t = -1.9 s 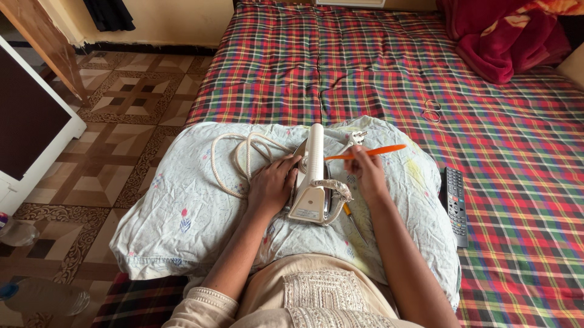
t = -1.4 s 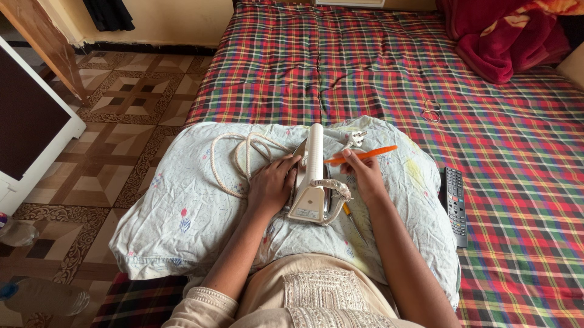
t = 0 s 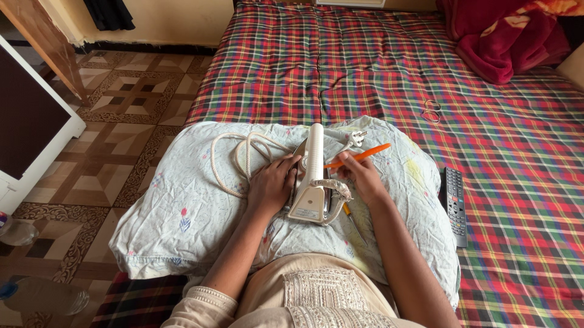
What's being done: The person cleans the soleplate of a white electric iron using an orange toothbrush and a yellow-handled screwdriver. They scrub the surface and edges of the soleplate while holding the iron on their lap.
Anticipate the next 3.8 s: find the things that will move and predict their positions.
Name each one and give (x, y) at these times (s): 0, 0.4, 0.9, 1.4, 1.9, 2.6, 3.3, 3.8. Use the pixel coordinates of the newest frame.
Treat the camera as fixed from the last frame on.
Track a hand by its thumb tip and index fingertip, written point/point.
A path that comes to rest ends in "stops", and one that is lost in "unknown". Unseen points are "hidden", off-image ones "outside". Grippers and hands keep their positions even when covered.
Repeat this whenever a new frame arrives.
right hand: (345, 153)/(336, 163) (357, 148)/(352, 161) (354, 150)/(347, 160) (349, 151)/(339, 160) stops

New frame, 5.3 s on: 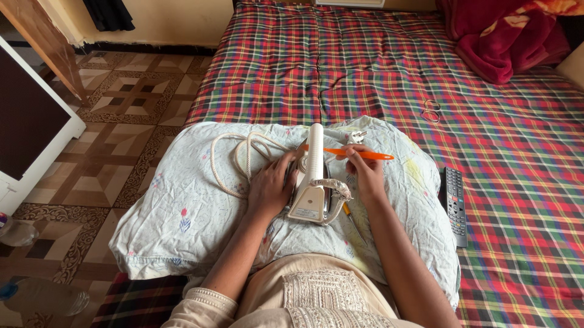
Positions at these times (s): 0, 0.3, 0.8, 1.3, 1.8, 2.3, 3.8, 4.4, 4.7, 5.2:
orange toothbrush: (349, 153) (373, 158) (360, 146) (359, 152) (357, 158) (357, 157) (362, 150) (356, 156) (361, 148) (359, 149)
right hand: (349, 151)/(345, 149) (375, 152)/(370, 154) (368, 148)/(359, 146) (371, 149)/(361, 150) (369, 148)/(357, 151) (369, 148)/(359, 151) (372, 151)/(365, 151) (367, 150)/(359, 152) stops

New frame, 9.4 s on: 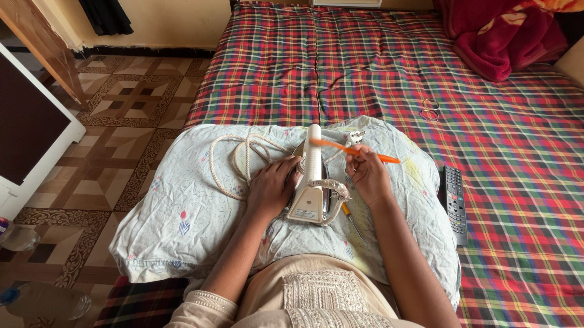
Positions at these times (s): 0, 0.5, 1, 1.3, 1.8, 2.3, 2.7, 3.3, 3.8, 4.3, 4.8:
orange toothbrush: (355, 152) (354, 158) (356, 161) (356, 153) (359, 148) (352, 127) (336, 139) (321, 142) (317, 138) (316, 129) (326, 116)
right hand: (366, 151)/(356, 151) (365, 153)/(356, 154) (368, 154)/(362, 156) (366, 152)/(357, 154) (365, 145)/(355, 144) (347, 123)/(337, 125) (331, 137)/(325, 138) (316, 142)/(313, 145) (312, 138)/(312, 142) (312, 127)/(319, 133) (316, 115)/(321, 121)

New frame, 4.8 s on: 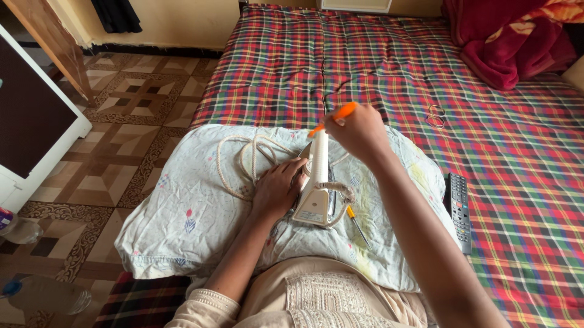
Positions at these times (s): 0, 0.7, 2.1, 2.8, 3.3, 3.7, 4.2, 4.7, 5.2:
orange toothbrush: (332, 119) (354, 146) (345, 128) (341, 120) (339, 137) (338, 137) (368, 158) (362, 178) (362, 182)
right hand: (323, 118)/(327, 124) (364, 142)/(352, 141) (338, 126)/(340, 128) (333, 125)/(336, 127) (332, 140)/(337, 146) (334, 143)/(333, 144) (374, 145)/(367, 152) (375, 166)/(364, 171) (366, 176)/(360, 180)

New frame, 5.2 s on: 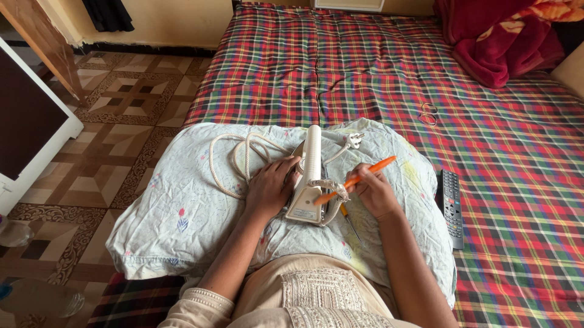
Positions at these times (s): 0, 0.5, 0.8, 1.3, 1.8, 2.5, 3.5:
orange toothbrush: (356, 179) (352, 181) (343, 191) stops
right hand: (360, 173)/(355, 177) (361, 171)/(353, 177) (347, 180)/(344, 184) (345, 185)/(343, 187) (353, 184)/(348, 185) (349, 185)/(345, 186) (347, 182)/(344, 184)

